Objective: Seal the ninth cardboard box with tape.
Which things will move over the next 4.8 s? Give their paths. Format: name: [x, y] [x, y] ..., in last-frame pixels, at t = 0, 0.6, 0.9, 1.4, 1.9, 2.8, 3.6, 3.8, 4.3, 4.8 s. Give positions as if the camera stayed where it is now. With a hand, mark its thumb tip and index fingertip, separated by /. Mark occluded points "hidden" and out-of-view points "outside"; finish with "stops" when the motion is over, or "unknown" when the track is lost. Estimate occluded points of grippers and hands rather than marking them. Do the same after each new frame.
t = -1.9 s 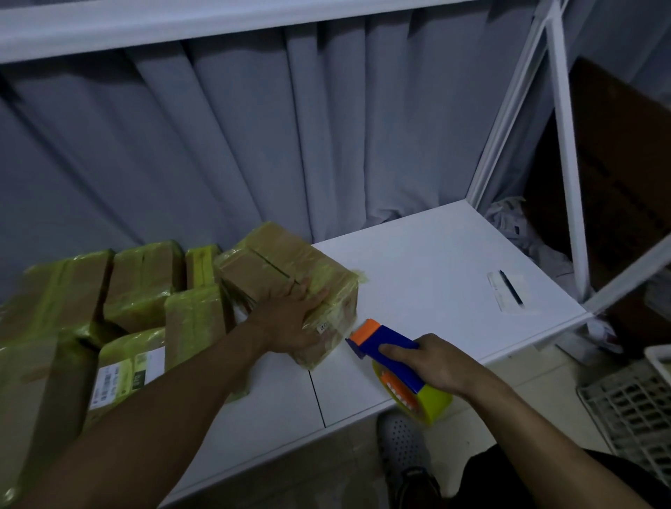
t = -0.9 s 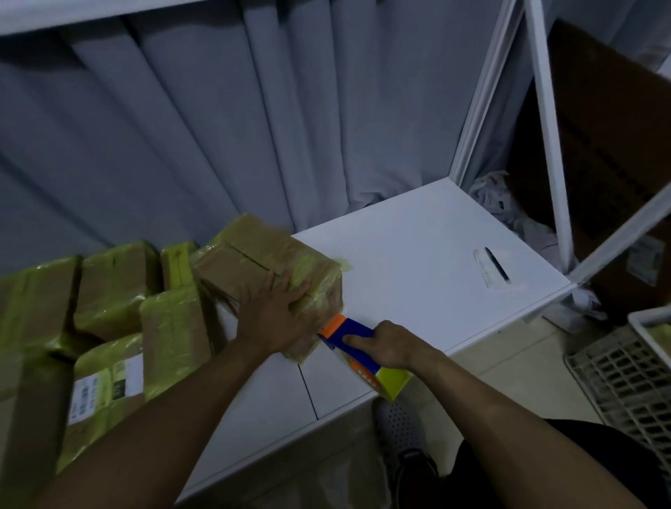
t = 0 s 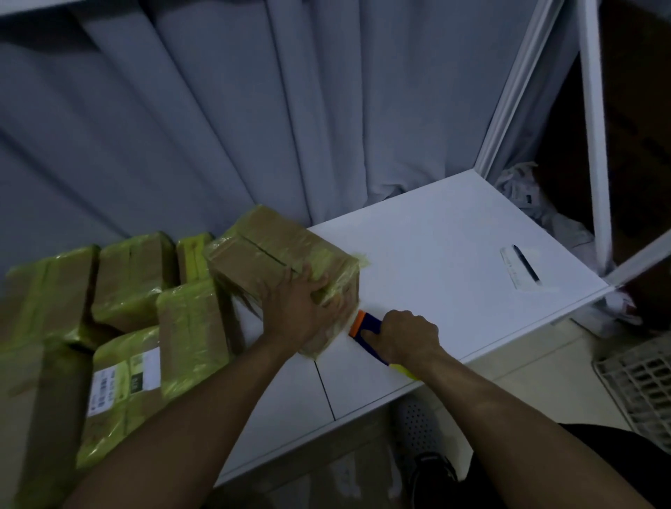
blue and orange tape dispenser with yellow tape: [380, 341] [400, 337] [365, 345] [312, 376] [317, 388] [309, 374] [294, 343] [296, 329] [296, 325] [306, 315]
left hand: [344, 298]/[329, 285] [322, 310]/[312, 273] [305, 319]/[299, 288] [253, 369]/[268, 363] [244, 372]/[267, 380] [250, 371]/[261, 369] [232, 349]/[236, 347] [216, 345]/[218, 342] [231, 342]/[238, 342] [264, 327]/[274, 336]
right hand: [363, 327]/[392, 340] [388, 333]/[421, 343] [361, 348]/[381, 349] [319, 380]/[318, 372] [321, 389]/[316, 379] [305, 395]/[320, 373] [281, 364]/[303, 324] [279, 348]/[307, 310] [277, 344]/[311, 300] [289, 336]/[325, 296]

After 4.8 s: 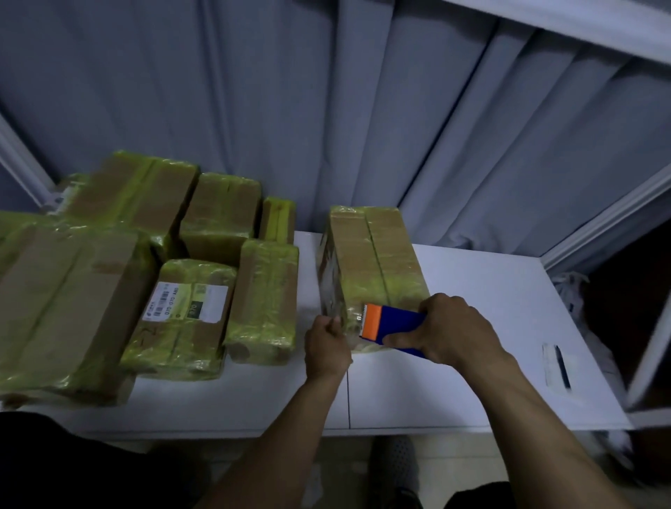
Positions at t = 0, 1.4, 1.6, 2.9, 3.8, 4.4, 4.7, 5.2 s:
cardboard box with yellow tape: [370, 275] [376, 274] [377, 274] [368, 275] [365, 276] [364, 277] [357, 273] [356, 269]
blue and orange tape dispenser with yellow tape: [399, 329] [410, 328] [409, 326] [417, 328] [432, 335] [449, 342] [438, 340] [431, 340]
left hand: [333, 315]/[339, 328] [359, 328]/[357, 297] [363, 321]/[359, 296] [353, 320]/[362, 307] [375, 324]/[383, 305] [379, 320]/[375, 306] [359, 315]/[377, 298] [368, 315]/[379, 309]
right hand: [382, 340]/[418, 319] [394, 336]/[424, 316] [392, 334]/[423, 315] [405, 337]/[435, 314] [420, 345]/[450, 326] [438, 351]/[466, 334] [426, 349]/[453, 330] [423, 349]/[446, 331]

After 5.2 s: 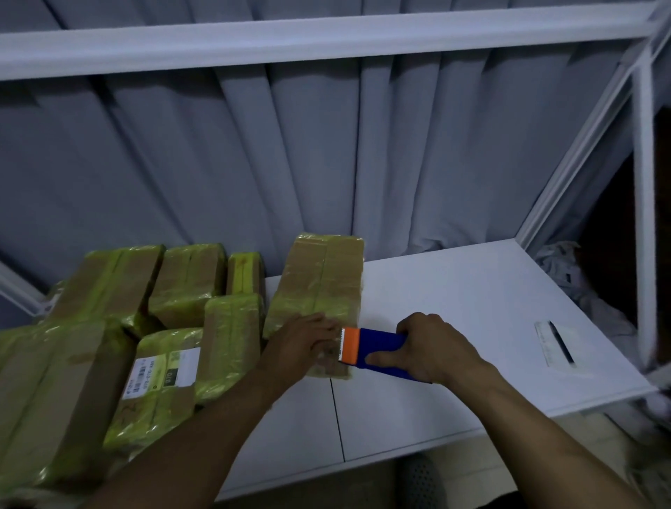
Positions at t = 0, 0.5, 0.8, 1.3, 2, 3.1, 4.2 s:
cardboard box with yellow tape: [317, 299] [319, 299] [319, 298] [318, 296] [321, 299] [330, 310] [337, 301]
blue and orange tape dispenser with yellow tape: [380, 351] [417, 357] [406, 353] [382, 350] [391, 329] [419, 316] [337, 362]
left hand: [325, 341]/[336, 332] [322, 340]/[334, 328] [319, 365]/[343, 338] [338, 350]/[342, 339] [355, 356]/[341, 342] [396, 366]/[379, 333] [278, 336]/[286, 335]
right hand: [368, 361]/[397, 337] [403, 364]/[433, 349] [392, 361]/[421, 343] [369, 351]/[401, 346] [378, 327]/[412, 334] [409, 315]/[438, 326] [332, 365]/[351, 368]

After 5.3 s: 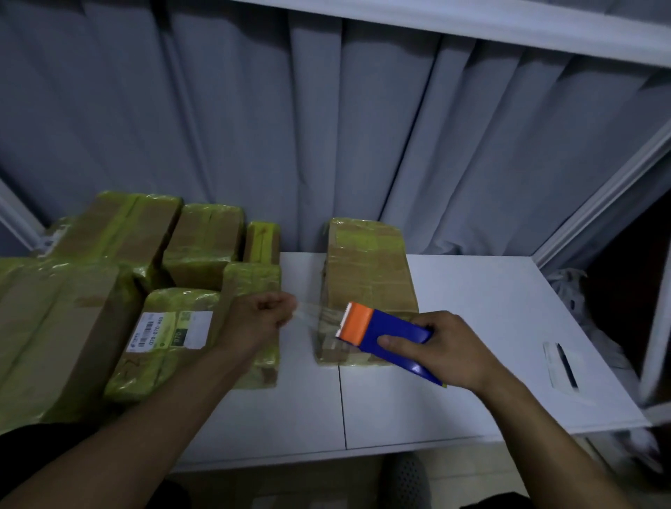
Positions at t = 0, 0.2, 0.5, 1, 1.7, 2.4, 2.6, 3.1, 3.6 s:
blue and orange tape dispenser with yellow tape: [388, 339] [395, 340] [391, 335] [389, 332] [387, 327] [388, 327] [383, 323] [395, 330] [395, 327]
left hand: [296, 301]/[295, 297] [290, 304]/[290, 303] [292, 311]/[291, 306] [300, 317]/[298, 309] [324, 311]/[323, 308] [335, 316]/[341, 300] [329, 316]/[337, 304] [319, 317]/[328, 316] [330, 323]/[342, 311]
right hand: [382, 338]/[397, 342] [390, 339]/[403, 330] [378, 334]/[402, 323] [371, 329]/[406, 317] [371, 324]/[406, 311] [371, 326]/[405, 310] [367, 326]/[401, 310] [379, 334]/[413, 310] [378, 329]/[413, 308]

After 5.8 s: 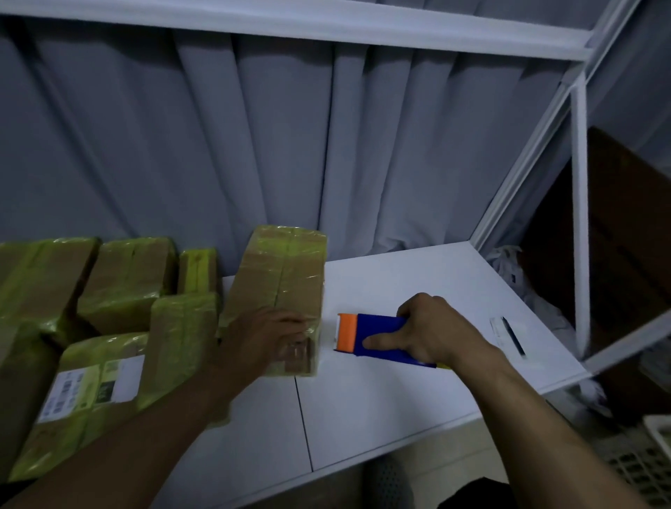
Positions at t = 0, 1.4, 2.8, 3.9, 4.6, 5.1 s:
cardboard box with yellow tape: [277, 296] [278, 297] [290, 295] [253, 282] [256, 289] [256, 289]
blue and orange tape dispenser with yellow tape: [383, 338] [358, 349] [369, 319] [342, 291] [360, 322] [354, 350]
left hand: [292, 339]/[304, 327] [293, 333]/[299, 333] [314, 335]/[314, 305] [298, 294]/[290, 280] [360, 336]/[355, 330] [362, 353]/[358, 349]
right hand: [363, 341]/[398, 333] [342, 355]/[374, 334] [354, 308]/[384, 321] [351, 265]/[347, 293] [379, 320]/[374, 323] [377, 358]/[369, 366]

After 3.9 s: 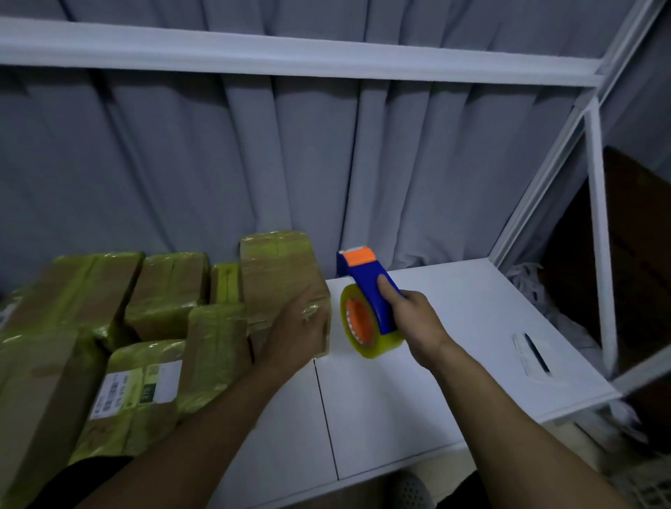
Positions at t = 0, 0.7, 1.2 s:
blue and orange tape dispenser with yellow tape: [369, 301] [386, 331] [377, 361]
left hand: [329, 304]/[320, 291] [387, 344]/[381, 339] [387, 364]/[382, 359]
right hand: [378, 277]/[374, 304] [404, 331]/[399, 334] [400, 370]/[393, 378]

